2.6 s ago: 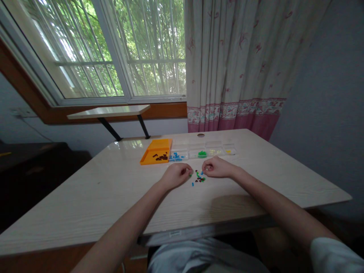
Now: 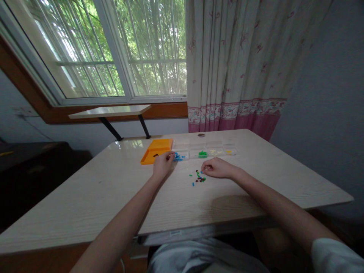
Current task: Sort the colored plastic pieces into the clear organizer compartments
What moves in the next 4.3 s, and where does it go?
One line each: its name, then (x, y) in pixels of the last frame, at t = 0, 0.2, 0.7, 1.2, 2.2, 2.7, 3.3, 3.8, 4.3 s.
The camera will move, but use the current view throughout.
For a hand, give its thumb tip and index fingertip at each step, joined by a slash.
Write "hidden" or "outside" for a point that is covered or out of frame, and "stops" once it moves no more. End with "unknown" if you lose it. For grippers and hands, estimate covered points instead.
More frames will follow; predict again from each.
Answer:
blue plastic piece: (202, 172) (200, 165) (196, 167) (191, 162) hidden hidden hidden hidden hidden
green plastic piece: hidden hidden hidden hidden hidden (197, 168) (196, 169) (195, 168) (200, 159)
left hand: (174, 155)/(174, 154) (187, 163)/(187, 163) (196, 168)/(195, 167) (190, 164)/(189, 162) (173, 154)/(171, 154) (193, 169)/(193, 167) (194, 170)/(194, 171) stops
right hand: (205, 172)/(203, 173) (203, 166)/(202, 166) (199, 167)/(198, 167) (203, 166)/(202, 167) (208, 171)/(205, 173) (199, 167)/(198, 169) (197, 168)/(197, 170) (198, 169)/(197, 168) (203, 161)/(201, 161)

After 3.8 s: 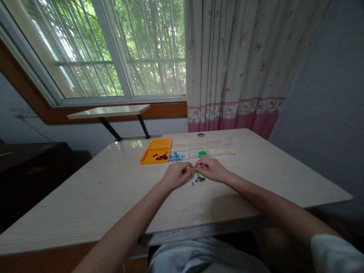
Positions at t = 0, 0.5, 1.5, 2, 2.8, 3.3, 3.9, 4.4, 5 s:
green plastic piece: (194, 168) (199, 160) hidden hidden hidden hidden hidden hidden hidden
green plastic piece: (190, 176) (190, 176) (190, 175) (192, 168) (197, 161) (207, 150) (207, 149) (205, 149) hidden
blue plastic piece: (193, 184) (193, 184) (193, 184) (193, 184) (193, 184) (193, 183) (194, 177) (192, 178) (193, 169)
left hand: (192, 170)/(192, 171) (190, 170)/(190, 170) (189, 175)/(190, 176) (189, 170)/(190, 171) (194, 178)/(191, 175) (194, 184)/(192, 182) (192, 177)/(195, 179) (191, 178)/(192, 178) (191, 169)/(191, 170)
right hand: (197, 169)/(196, 168) (202, 162)/(200, 161) (207, 149)/(206, 148) (196, 172)/(193, 168) (200, 163)/(199, 163) (210, 152)/(209, 151) (210, 151)/(208, 151) (209, 151)/(207, 150) (199, 169)/(196, 166)

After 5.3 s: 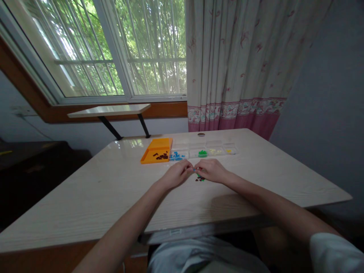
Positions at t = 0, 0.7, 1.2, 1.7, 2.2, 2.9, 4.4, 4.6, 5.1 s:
blue plastic piece: (194, 168) (185, 156) (184, 155) hidden hidden hidden hidden hidden hidden
dark brown plastic piece: (196, 170) (196, 170) (197, 170) (198, 169) (197, 166) (195, 166) (161, 155) hidden hidden
left hand: (192, 168)/(193, 171) (183, 158)/(183, 157) (182, 157)/(182, 156) (173, 155)/(172, 156) (191, 168)/(193, 168) (194, 169)/(194, 168) (160, 153)/(159, 153) (173, 157)/(174, 157) (193, 172)/(193, 171)

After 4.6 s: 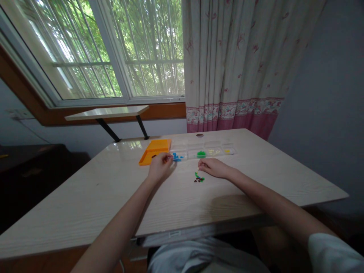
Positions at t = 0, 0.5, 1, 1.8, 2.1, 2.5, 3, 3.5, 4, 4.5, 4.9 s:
pale yellow plastic piece: (198, 169) (194, 171) (193, 170) (200, 159) (207, 149) (207, 149) (213, 145) hidden hidden hidden hidden
green plastic piece: (196, 173) (196, 173) (196, 173) (196, 173) (195, 173) (193, 174) (193, 175) (194, 170) (193, 169) (202, 153) (202, 154)
left hand: (172, 158)/(173, 158) (192, 172)/(192, 172) (191, 172)/(191, 171) (189, 172)/(193, 170) (190, 176)/(196, 173) (190, 175)/(194, 173) (190, 176)/(193, 175) (191, 171)/(192, 172) (191, 169)/(191, 171) (191, 175)/(199, 170) (192, 175)/(196, 174)
right hand: (200, 168)/(200, 169) (196, 171)/(195, 170) (197, 171)/(195, 170) (202, 161)/(200, 160) (209, 150)/(209, 149) (209, 151)/(208, 151) (215, 147)/(215, 146) (206, 158)/(204, 157) (196, 171)/(195, 170) (204, 156)/(202, 154) (204, 155)/(202, 154)

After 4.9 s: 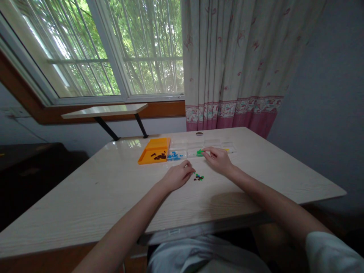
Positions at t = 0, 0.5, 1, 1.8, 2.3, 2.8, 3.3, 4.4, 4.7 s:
yellow plastic piece: (195, 171) (192, 171) (190, 171) (191, 170) (192, 164) (193, 165) (201, 154) (212, 147) (230, 144)
left hand: (191, 174)/(196, 173) (189, 173)/(192, 173) (188, 173)/(190, 173) (191, 172)/(190, 173) (194, 164)/(194, 167) (195, 166)/(193, 167) (193, 171)/(195, 171) (194, 174)/(195, 176) (193, 174)/(195, 175)
right hand: (203, 153)/(202, 152) (204, 151)/(203, 150) (202, 159)/(200, 159) (198, 168)/(196, 167) (196, 166)/(194, 165) (196, 166)/(194, 166) (202, 156)/(201, 155) (215, 148)/(213, 148) (231, 144)/(231, 144)

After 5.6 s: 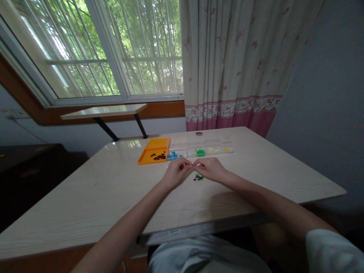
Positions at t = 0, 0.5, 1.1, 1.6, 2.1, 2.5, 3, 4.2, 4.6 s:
green plastic piece: (192, 165) (193, 164) (204, 151) (204, 150) hidden hidden hidden hidden hidden
green plastic piece: hidden hidden (197, 177) (197, 176) (195, 170) (192, 167) (193, 168) (204, 150) (204, 149)
left hand: (193, 166)/(192, 166) (193, 166)/(193, 165) (194, 176)/(198, 175) (195, 177)/(198, 178) (191, 173)/(194, 172) (192, 169)/(192, 169) (192, 169)/(192, 169) (194, 182)/(194, 180) (192, 181)/(194, 180)
right hand: (195, 167)/(194, 166) (196, 166)/(195, 165) (206, 152)/(204, 151) (206, 153)/(204, 151) (205, 148)/(203, 146) (196, 169)/(193, 166) (196, 170)/(194, 167) (206, 153)/(204, 151) (206, 152)/(205, 149)

